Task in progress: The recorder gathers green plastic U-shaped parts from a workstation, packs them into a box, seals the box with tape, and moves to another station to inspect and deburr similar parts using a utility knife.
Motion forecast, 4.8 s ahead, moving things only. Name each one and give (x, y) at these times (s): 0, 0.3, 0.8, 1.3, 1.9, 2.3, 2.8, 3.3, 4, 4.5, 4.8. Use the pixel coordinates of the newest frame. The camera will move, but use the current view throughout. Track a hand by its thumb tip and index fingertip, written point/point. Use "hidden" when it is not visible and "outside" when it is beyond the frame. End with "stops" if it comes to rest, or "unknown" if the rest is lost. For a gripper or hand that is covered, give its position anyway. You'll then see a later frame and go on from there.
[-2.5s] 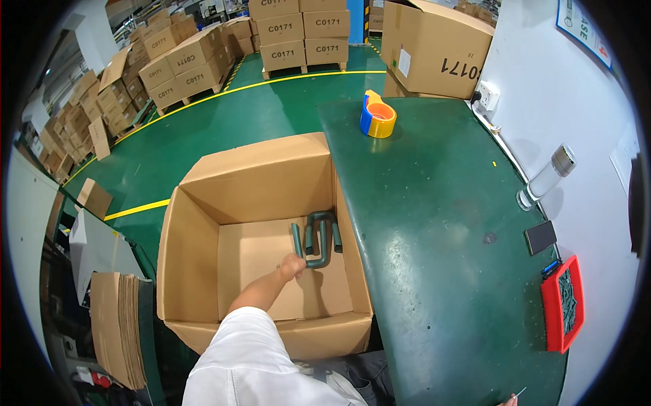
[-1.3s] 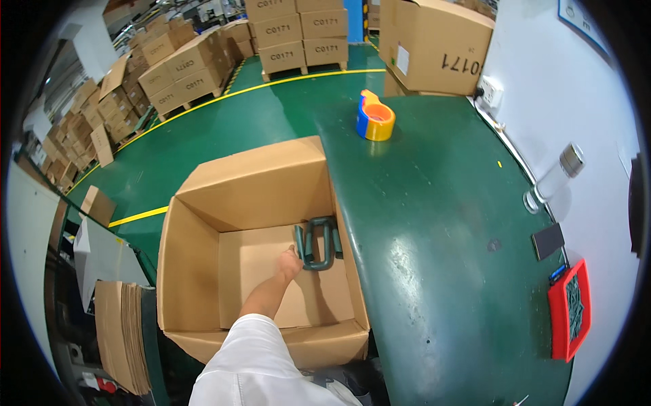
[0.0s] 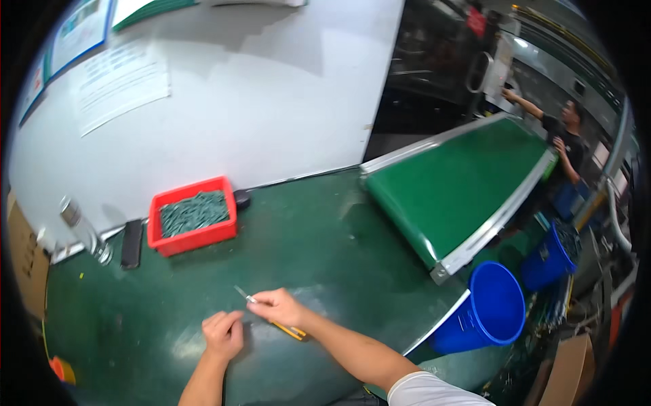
yellow utility knife: (273, 318) (279, 319) (277, 318) (276, 317) (264, 322) (261, 334) stops
left hand: (236, 320)/(241, 316) (243, 321)/(248, 318) (246, 321)/(250, 319) (245, 321)/(249, 320) (254, 330)/(259, 329) stops
right hand: (251, 306)/(254, 311) (258, 307)/(261, 313) (256, 306)/(258, 312) (254, 307)/(257, 312) (262, 300)/(258, 306) (253, 318)/(258, 322) stops

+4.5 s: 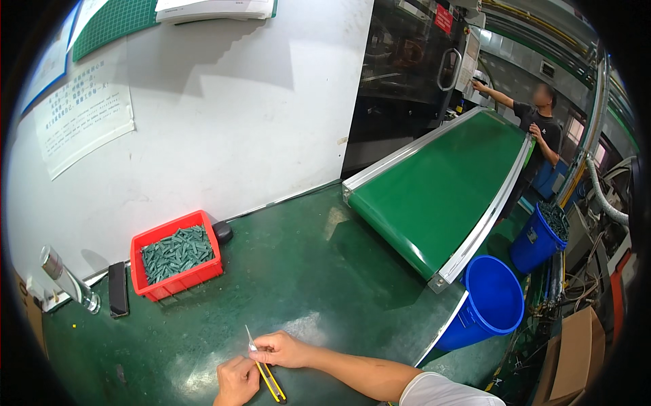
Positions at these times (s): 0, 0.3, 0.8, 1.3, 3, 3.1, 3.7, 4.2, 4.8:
yellow utility knife: (264, 370) (264, 370) (264, 363) (239, 339) (201, 344) stops
right hand: (251, 355)/(258, 356) (251, 355)/(258, 356) (254, 345)/(257, 350) (262, 335)/(260, 330) stops

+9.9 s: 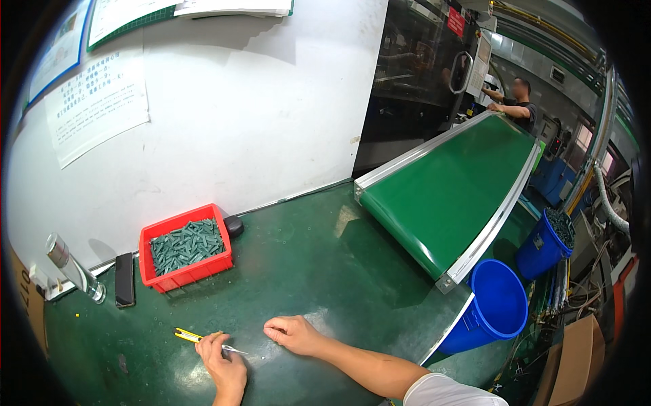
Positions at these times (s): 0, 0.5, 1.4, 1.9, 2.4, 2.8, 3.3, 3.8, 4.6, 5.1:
yellow utility knife: (209, 342) (214, 351) (219, 360) stops
left hand: (228, 355)/(227, 340) (233, 354)/(231, 342) (237, 354)/(239, 346) stops

